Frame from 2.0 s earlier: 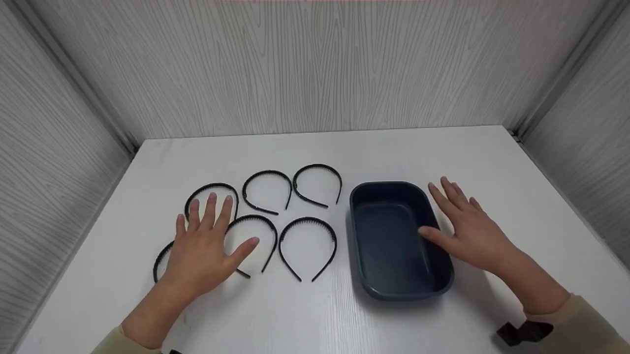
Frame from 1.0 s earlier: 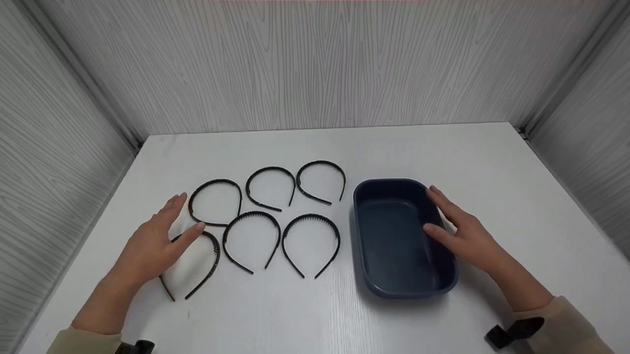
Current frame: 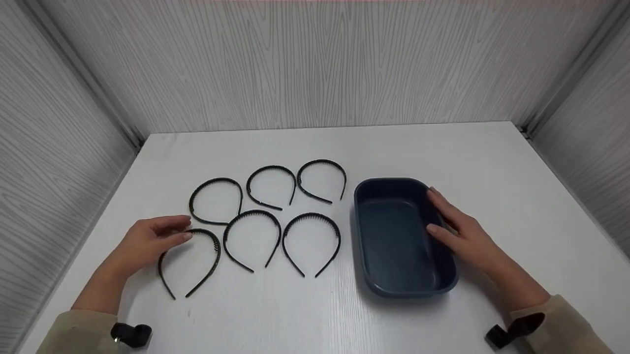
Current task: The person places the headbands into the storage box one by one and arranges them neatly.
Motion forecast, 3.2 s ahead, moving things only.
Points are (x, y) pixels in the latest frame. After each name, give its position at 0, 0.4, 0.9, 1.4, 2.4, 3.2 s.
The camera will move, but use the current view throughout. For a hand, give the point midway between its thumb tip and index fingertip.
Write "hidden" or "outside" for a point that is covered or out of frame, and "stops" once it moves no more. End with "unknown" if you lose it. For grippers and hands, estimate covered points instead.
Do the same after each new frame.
black plastic headband: (190, 260) (190, 259) (190, 259) (190, 260) (184, 255) (255, 225)
left hand: (187, 223) (193, 224) (196, 226) (199, 226) (193, 222) (259, 189)

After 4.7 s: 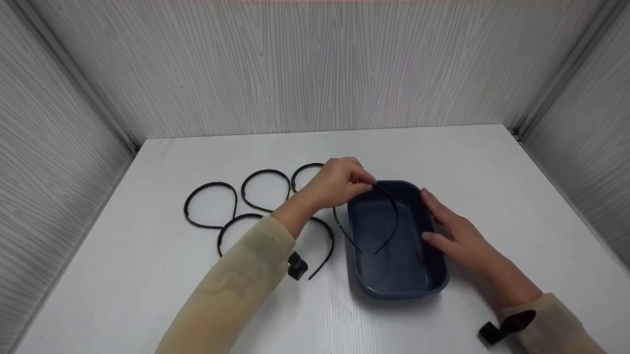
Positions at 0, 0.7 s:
black plastic headband: (365, 214) (382, 224)
left hand: (369, 181) (387, 191)

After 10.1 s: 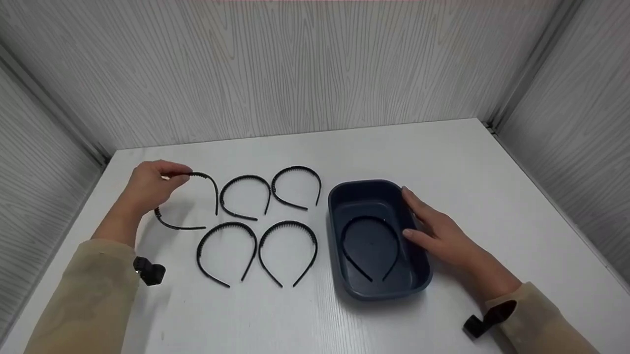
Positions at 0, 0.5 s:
black plastic headband: (186, 200) (223, 194)
left hand: (186, 169) (226, 162)

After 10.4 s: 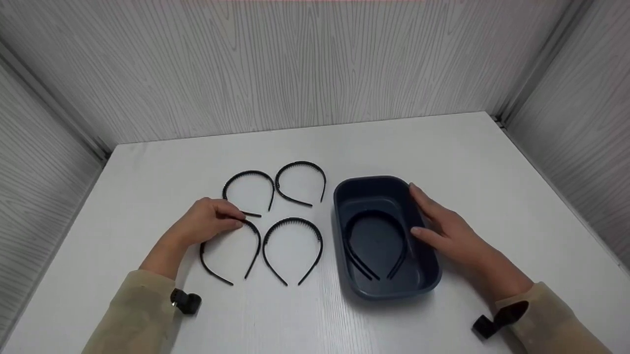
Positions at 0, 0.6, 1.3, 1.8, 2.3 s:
left hand: (240, 216) (240, 217) (239, 218) (239, 216) (242, 203)

